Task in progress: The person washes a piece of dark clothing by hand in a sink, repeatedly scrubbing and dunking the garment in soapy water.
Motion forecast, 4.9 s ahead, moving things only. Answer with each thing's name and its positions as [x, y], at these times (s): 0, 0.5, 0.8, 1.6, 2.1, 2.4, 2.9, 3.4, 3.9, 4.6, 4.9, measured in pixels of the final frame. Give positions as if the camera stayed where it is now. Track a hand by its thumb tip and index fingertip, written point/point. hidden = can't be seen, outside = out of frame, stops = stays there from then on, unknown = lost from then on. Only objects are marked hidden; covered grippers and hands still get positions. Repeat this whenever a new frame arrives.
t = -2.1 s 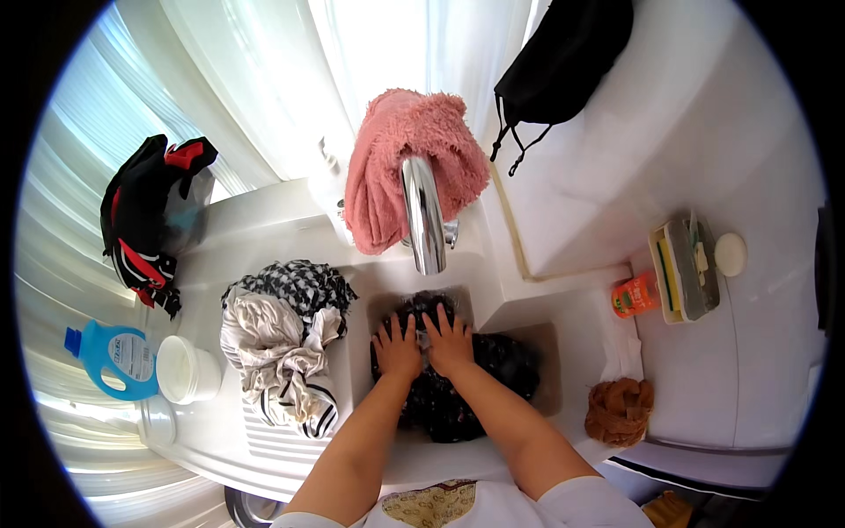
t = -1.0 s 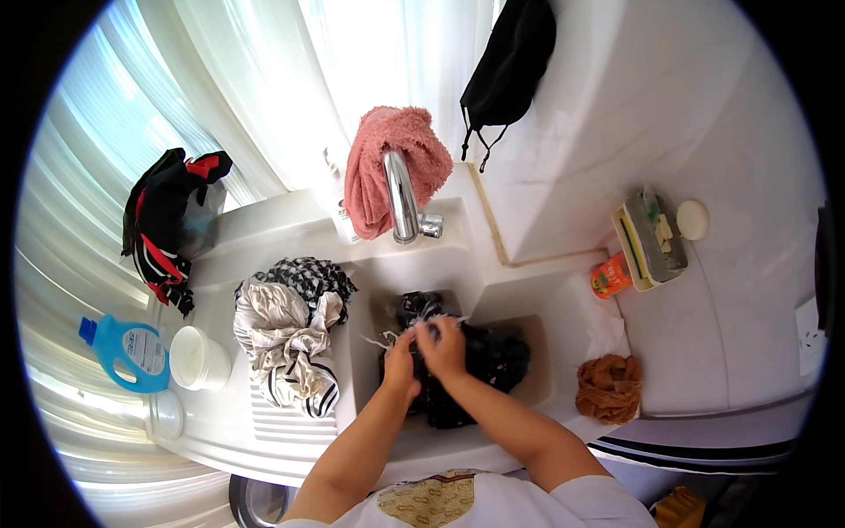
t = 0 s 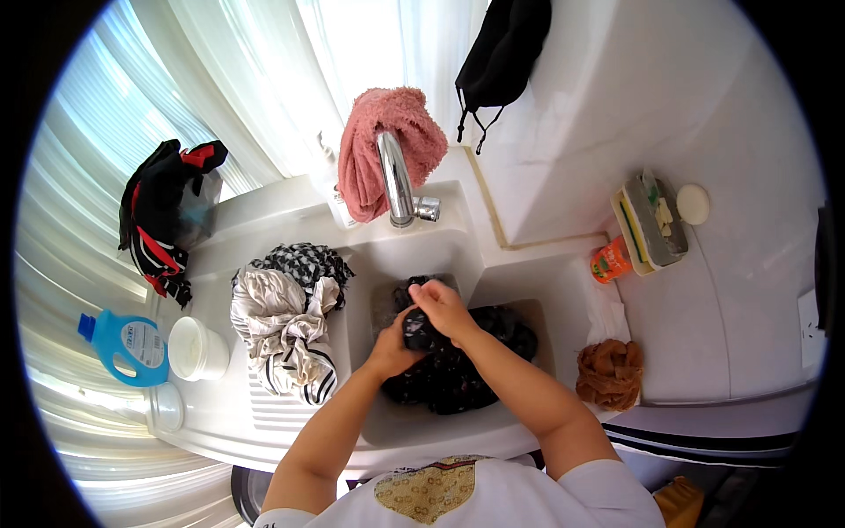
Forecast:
black speckled garment: [446, 359] [411, 345] [428, 348] [429, 349] [431, 352] [440, 355] [448, 341] [429, 349] [435, 352] [437, 348] [434, 346]
left hand: [428, 348]/[414, 314] [347, 320]/[371, 321] [394, 334]/[375, 303] [399, 311]/[397, 308] [390, 301]/[420, 307] [400, 317]/[419, 321] [399, 326]/[415, 322] [410, 329]/[399, 295] [394, 316]/[389, 310] [390, 308]/[417, 315] [385, 311]/[407, 323]
right hand: [412, 296]/[412, 302] [457, 339]/[437, 317] [444, 317]/[448, 296] [440, 329]/[444, 311] [435, 316]/[435, 293] [419, 320]/[426, 321] [389, 355]/[400, 359] [418, 327]/[415, 294] [433, 339]/[431, 310] [398, 347]/[407, 331] [385, 348]/[395, 348]

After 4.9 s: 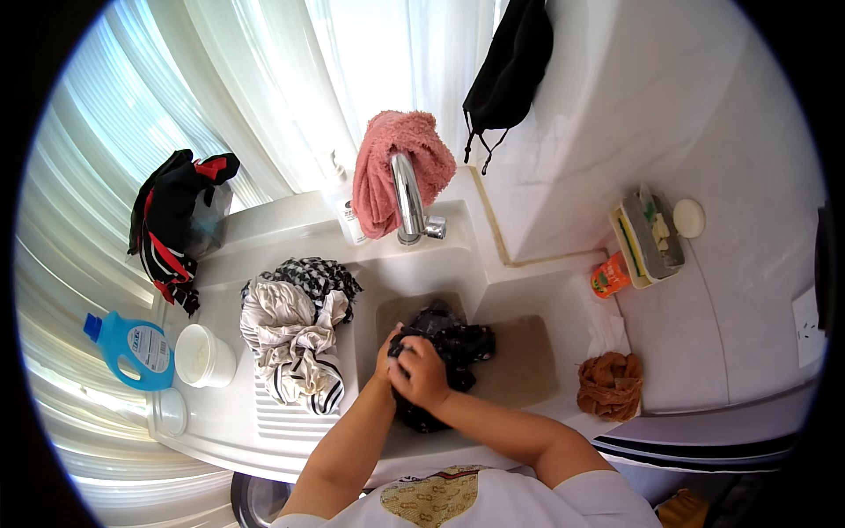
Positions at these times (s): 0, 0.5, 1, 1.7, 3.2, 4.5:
left hand: [394, 325]/[415, 337] [438, 356]/[419, 333] [403, 308]/[380, 307] [425, 343]/[411, 316] [397, 322]/[394, 321] [400, 311]/[424, 311]
right hand: [394, 360]/[404, 360] [426, 326]/[426, 316] [461, 321]/[460, 306] [433, 340]/[437, 315] [436, 296]/[445, 293] [422, 331]/[427, 306]

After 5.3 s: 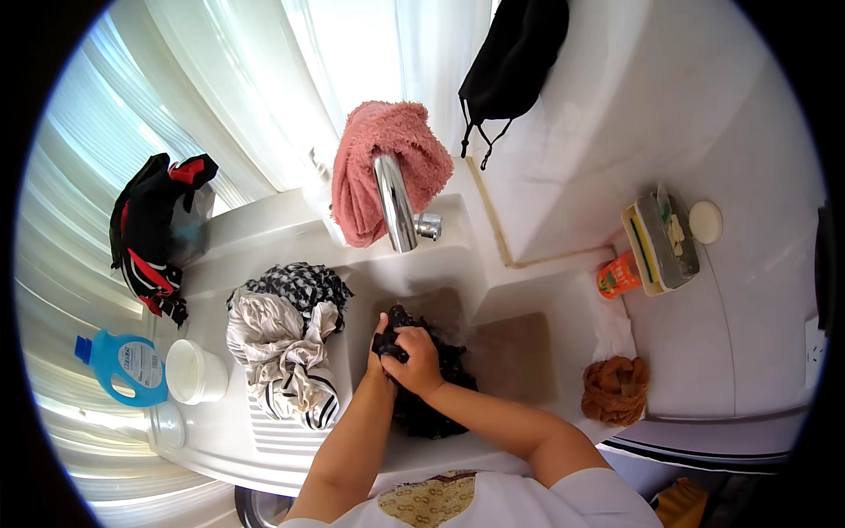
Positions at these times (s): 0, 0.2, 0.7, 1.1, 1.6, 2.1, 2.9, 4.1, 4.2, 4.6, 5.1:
left hand: [383, 318]/[405, 323] [394, 316]/[405, 321] [422, 349]/[411, 308] [413, 320]/[397, 315] [401, 317]/[424, 322] [394, 325]/[411, 334] [423, 347]/[416, 325] [400, 319]/[420, 316] [400, 319]/[417, 316] [409, 327]/[404, 334] [418, 349]/[414, 324]
right hand: [392, 345]/[406, 341] [407, 320]/[417, 320] [427, 346]/[428, 310] [424, 332]/[440, 305] [417, 342]/[422, 318] [396, 349]/[406, 351] [428, 350]/[426, 324] [407, 360]/[425, 353] [407, 353]/[423, 351] [444, 296]/[448, 309] [434, 345]/[430, 324]

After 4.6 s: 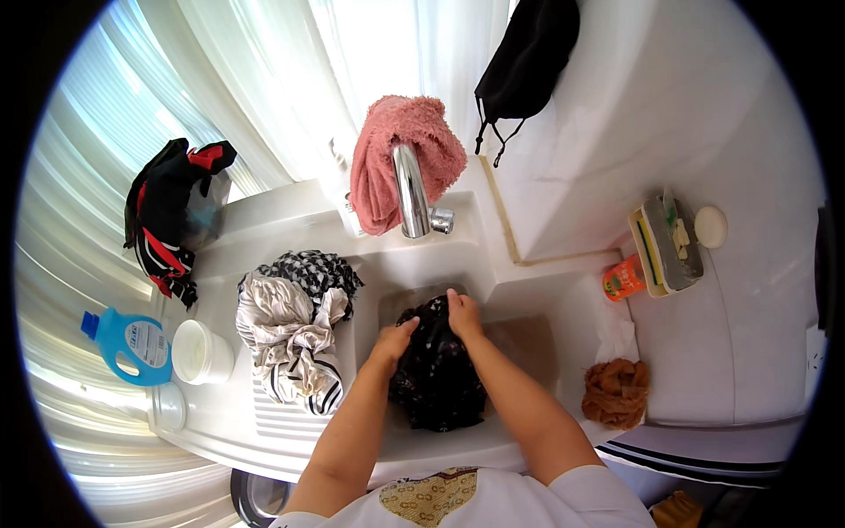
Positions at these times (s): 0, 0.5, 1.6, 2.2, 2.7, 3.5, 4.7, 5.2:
black speckled garment: [433, 370] [438, 380] [438, 398] [440, 368] [441, 380] [432, 374] [439, 373] [436, 367]
left hand: [414, 322]/[409, 328] [421, 345]/[419, 319] [415, 326]/[426, 341] [423, 351]/[412, 315] [413, 330]/[413, 327] [403, 314]/[431, 319] [406, 320]/[410, 313] [409, 311]/[437, 312]
right hand: [450, 292]/[453, 305] [438, 341]/[435, 320] [425, 333]/[426, 336] [438, 352]/[431, 316] [442, 343]/[437, 313] [405, 372]/[409, 343] [437, 346]/[437, 325] [401, 366]/[411, 351]

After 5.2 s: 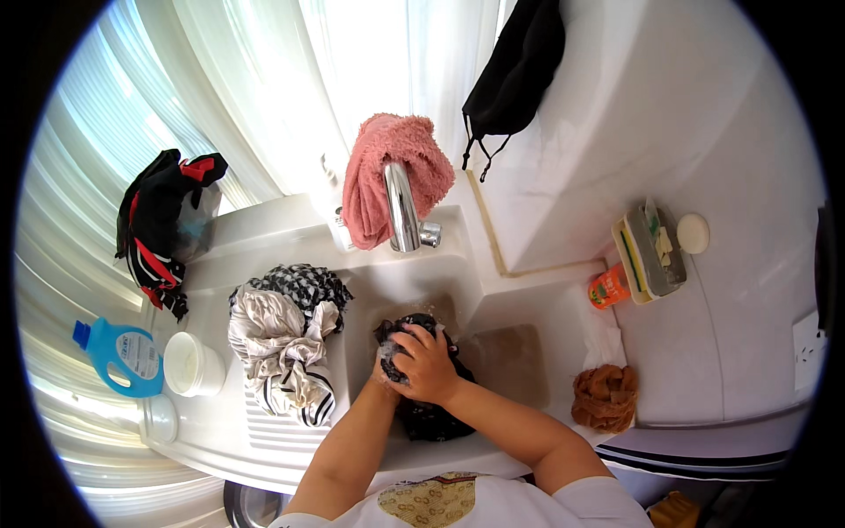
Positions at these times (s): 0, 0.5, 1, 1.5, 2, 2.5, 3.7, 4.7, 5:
left hand: [397, 323]/[425, 324] [403, 333]/[401, 340] [425, 357]/[410, 333] [413, 342]/[418, 355] [418, 349]/[404, 313] [401, 343]/[395, 334] [409, 333]/[400, 329] [377, 324]/[406, 324] [393, 323]/[415, 318]
right hand: [391, 377]/[401, 363] [415, 322]/[428, 320] [442, 370]/[435, 342] [440, 348]/[437, 336] [423, 351]/[427, 322] [428, 341]/[420, 307] [422, 323]/[432, 314] [399, 366]/[404, 350] [392, 366]/[402, 348]

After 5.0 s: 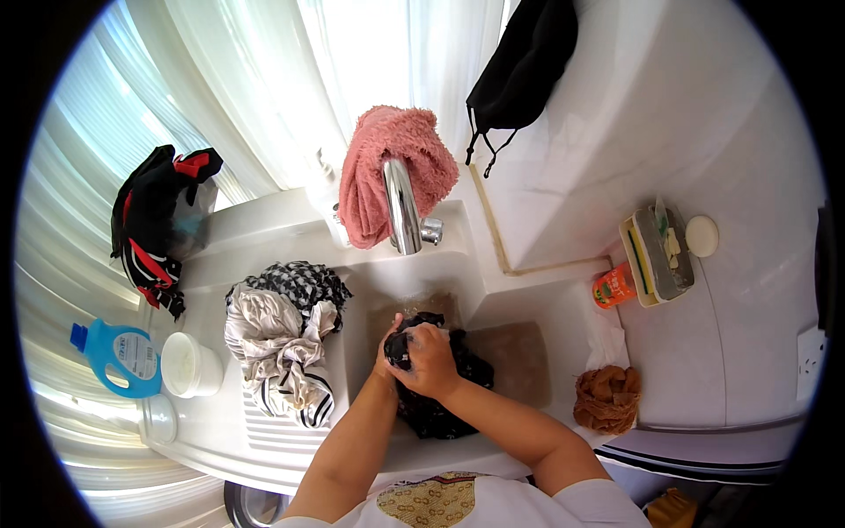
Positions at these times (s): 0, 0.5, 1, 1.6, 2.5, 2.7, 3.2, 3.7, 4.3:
black speckled garment: [438, 380] [429, 381] [436, 387] [444, 382] [456, 389] [454, 379] [435, 379] [440, 390] [448, 375]
left hand: [393, 320]/[415, 315] [406, 326]/[394, 318] [416, 347]/[408, 328] [417, 344]/[416, 353] [410, 357]/[423, 357] [407, 355]/[423, 357] [395, 331]/[394, 335] [405, 332]/[394, 312] [405, 338]/[416, 345]
right hand: [392, 366]/[402, 348] [425, 325]/[437, 325] [421, 348]/[415, 325] [452, 349]/[447, 342] [428, 372]/[437, 367] [421, 369]/[432, 374] [427, 313]/[433, 320] [423, 337]/[420, 319] [421, 336]/[427, 351]

